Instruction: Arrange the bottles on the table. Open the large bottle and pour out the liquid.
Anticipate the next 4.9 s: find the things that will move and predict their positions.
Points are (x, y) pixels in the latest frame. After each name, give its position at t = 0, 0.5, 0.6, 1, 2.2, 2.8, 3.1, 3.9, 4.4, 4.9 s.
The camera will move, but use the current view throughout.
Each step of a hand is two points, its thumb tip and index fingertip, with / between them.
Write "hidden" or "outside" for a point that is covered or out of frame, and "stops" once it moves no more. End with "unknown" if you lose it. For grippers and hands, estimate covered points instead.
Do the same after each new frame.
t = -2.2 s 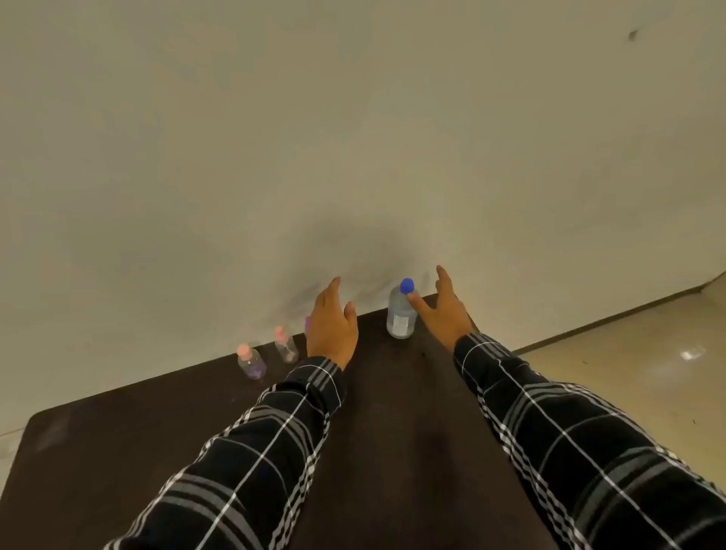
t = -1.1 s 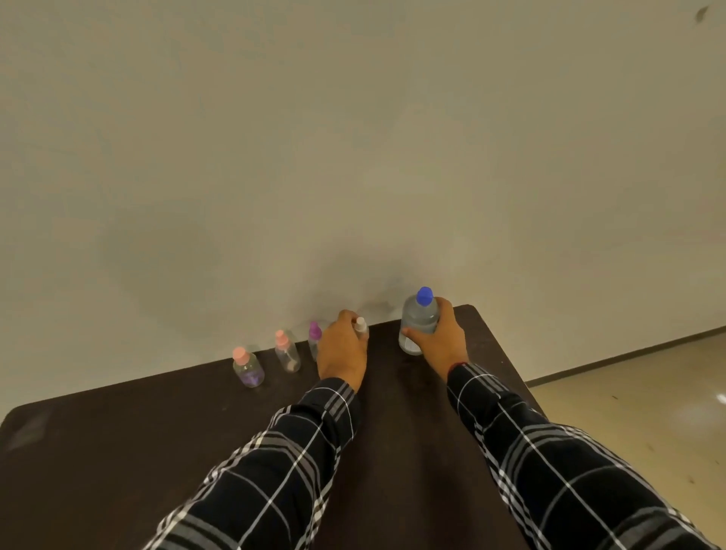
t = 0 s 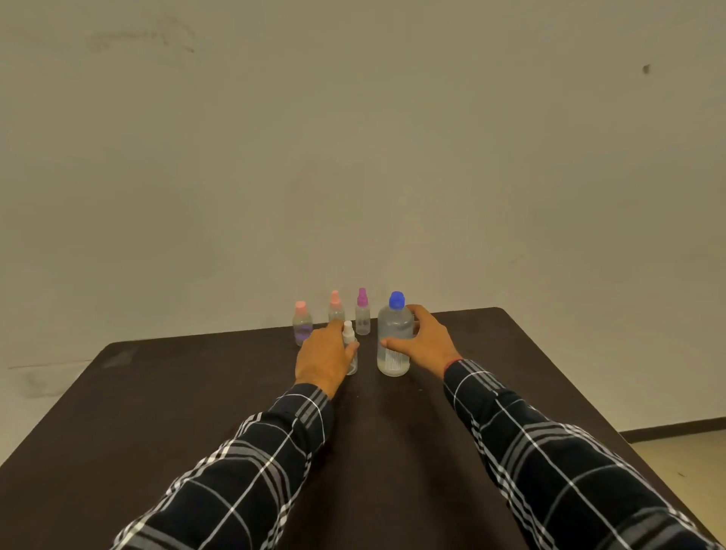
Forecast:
large clear plastic bottle: (395, 339) (367, 382) (370, 389) (382, 411) (371, 451) (371, 451) (371, 451) (375, 429) stops
blue screw cap: (397, 299) (368, 329) (368, 333) (383, 352) (377, 370) (377, 370) (377, 370) (374, 363) stops
small clear bottle: (351, 357) (307, 403) (306, 416) (304, 432) (296, 449) (295, 453) (294, 446) (291, 457) stops
white spray pump with tube: (348, 331) (303, 369) (302, 379) (300, 394) (293, 411) (290, 412) (291, 408) (287, 419) stops
left hand: (355, 339)/(343, 329) (311, 380)/(298, 369) (311, 390)/(297, 381) (310, 405)/(296, 395) (299, 441)/(289, 418) (294, 441)/(289, 419) (302, 448)/(284, 409) (388, 409)/(350, 374) stops
right hand: (383, 342)/(399, 313) (355, 383)/(369, 343) (356, 390)/(370, 349) (367, 408)/(383, 367) (311, 448)/(314, 436) (278, 422)/(297, 408) (361, 380)/(380, 362) (368, 374)/(375, 358) (369, 373)/(372, 355) (374, 374)/(379, 351)

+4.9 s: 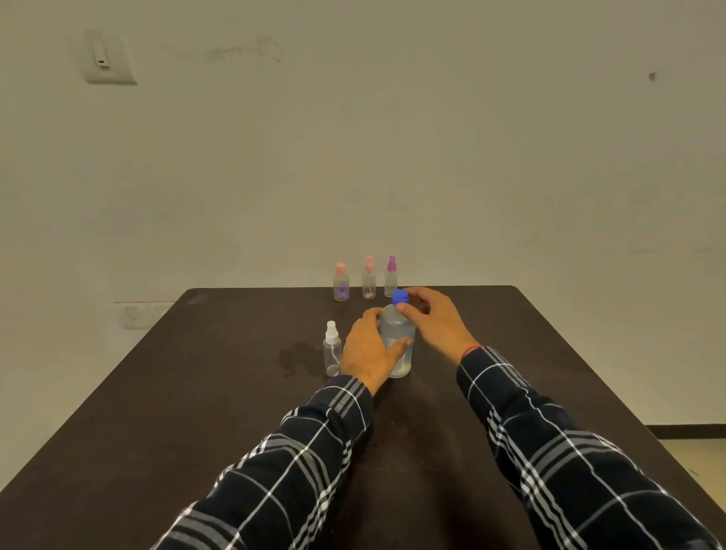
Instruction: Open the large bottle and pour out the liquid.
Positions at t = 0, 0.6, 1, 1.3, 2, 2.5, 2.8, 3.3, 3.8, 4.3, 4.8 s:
blue screw cap: (400, 297) (415, 384) (396, 390) hidden hidden hidden hidden hidden hidden hidden hidden
white spray pump with tube: (331, 332) (331, 332) (331, 332) (331, 332) (331, 332) (331, 331) (331, 331) (329, 329) (332, 329) (330, 327) (335, 311)
left hand: (409, 336)/(383, 311) (398, 357)/(361, 327) (334, 359)/(326, 364) (337, 358)/(311, 332) (337, 356)/(329, 341) stops
right hand: (398, 304)/(403, 292) (412, 394)/(415, 384) (390, 401)/(406, 389) (345, 344)/(352, 340) (331, 338)/(332, 327) (329, 341)/(332, 319) (324, 339)/(335, 331) (328, 336)/(330, 324) (330, 340)/(335, 316) (325, 338)/(332, 321) (335, 317)/(337, 304)

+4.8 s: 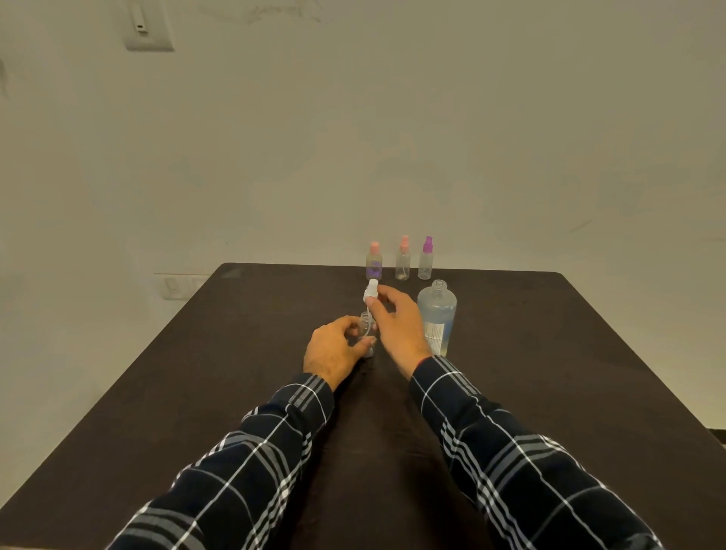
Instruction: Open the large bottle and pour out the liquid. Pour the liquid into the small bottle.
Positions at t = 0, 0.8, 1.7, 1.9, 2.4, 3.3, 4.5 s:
large clear plastic bottle: (437, 321) (437, 321) (437, 321) (437, 321) (437, 321) (434, 323) (408, 319)
white spray pump with tube: (371, 291) (384, 278) (389, 302) (386, 321) (384, 350) (376, 359) (376, 359)
right hand: (371, 297)/(373, 284) (383, 285)/(385, 271) (387, 306)/(387, 305) (385, 324)/(387, 330) (378, 345)/(392, 342) (416, 327)/(450, 293) (396, 340)/(409, 291)

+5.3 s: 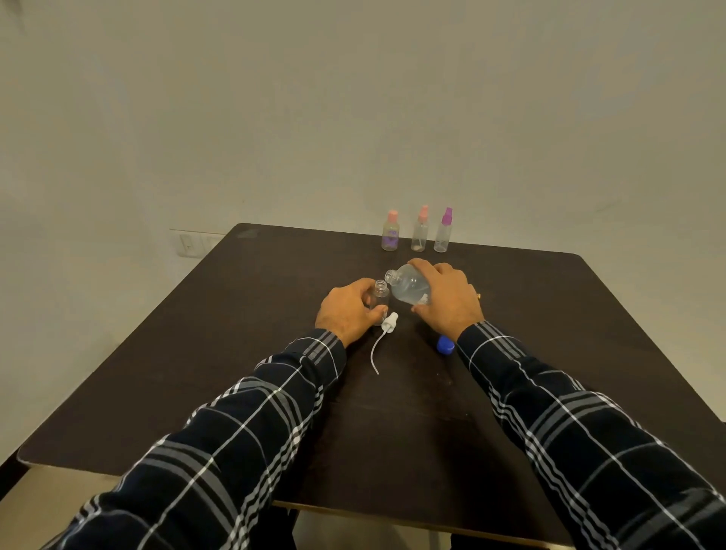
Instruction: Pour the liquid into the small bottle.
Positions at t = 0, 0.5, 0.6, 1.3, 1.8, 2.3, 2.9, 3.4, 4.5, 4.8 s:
right hand: (409, 310)/(412, 263) (411, 308)/(411, 261) (411, 308)/(410, 261) (412, 308)/(410, 261) (414, 307)/(410, 259) (416, 302)/(409, 258) (417, 302)/(409, 257) (418, 300)/(408, 256) stops

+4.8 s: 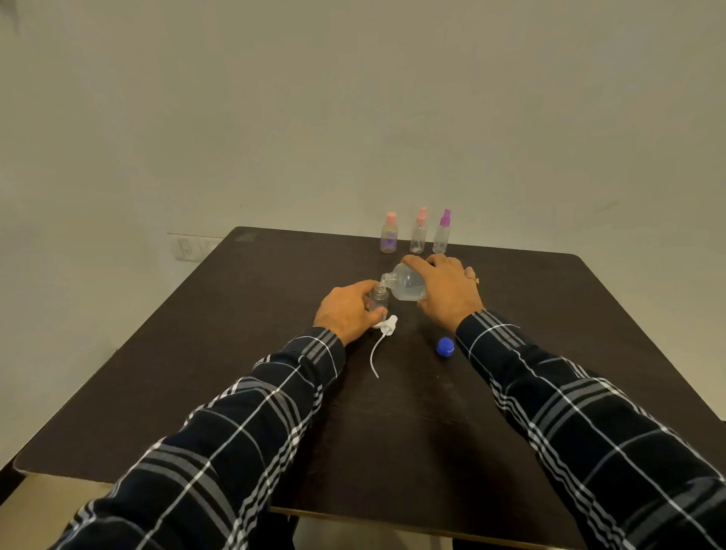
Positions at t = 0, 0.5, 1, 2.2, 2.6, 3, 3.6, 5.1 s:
large clear plastic bottle: (412, 284) (412, 283) (414, 280) (414, 277) (414, 277) (414, 277) (413, 276) (442, 287)
right hand: (418, 300)/(407, 257) (418, 300)/(406, 257) (419, 298)/(406, 256) (419, 298)/(406, 255) (419, 297)/(406, 254) (420, 297)/(406, 254) (421, 295)/(406, 254) (419, 296)/(444, 263)

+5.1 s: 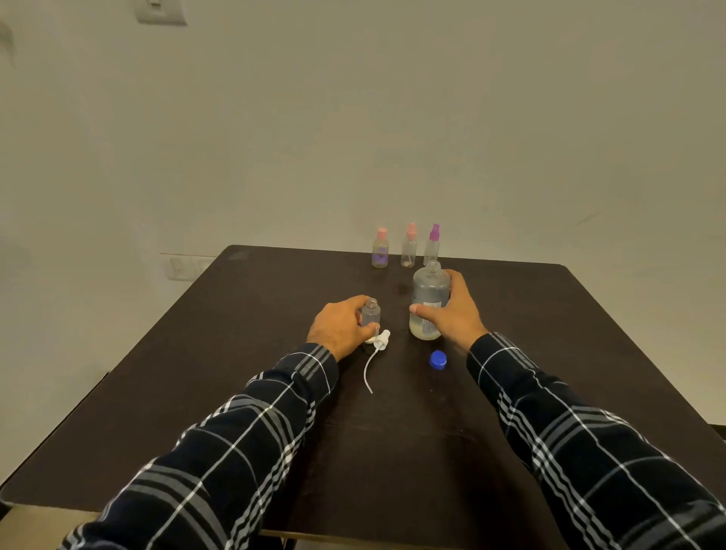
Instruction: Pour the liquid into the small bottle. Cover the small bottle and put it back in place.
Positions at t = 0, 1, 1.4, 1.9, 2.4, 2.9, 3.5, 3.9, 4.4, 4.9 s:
large clear plastic bottle: (429, 303) (433, 283) stops
white spray pump with tube: (381, 340) (384, 343) (407, 340) (413, 273) (409, 263) (409, 261) (380, 293) (373, 298) (371, 300) hidden
right hand: (411, 310)/(434, 277) (390, 341)/(383, 336) (408, 342)/(406, 335) (415, 272)/(411, 267) (412, 260)/(405, 257) (411, 259)/(405, 253) (383, 292)/(375, 283) (377, 299)/(365, 291) (374, 298)/(364, 291) (360, 288)/(380, 288)

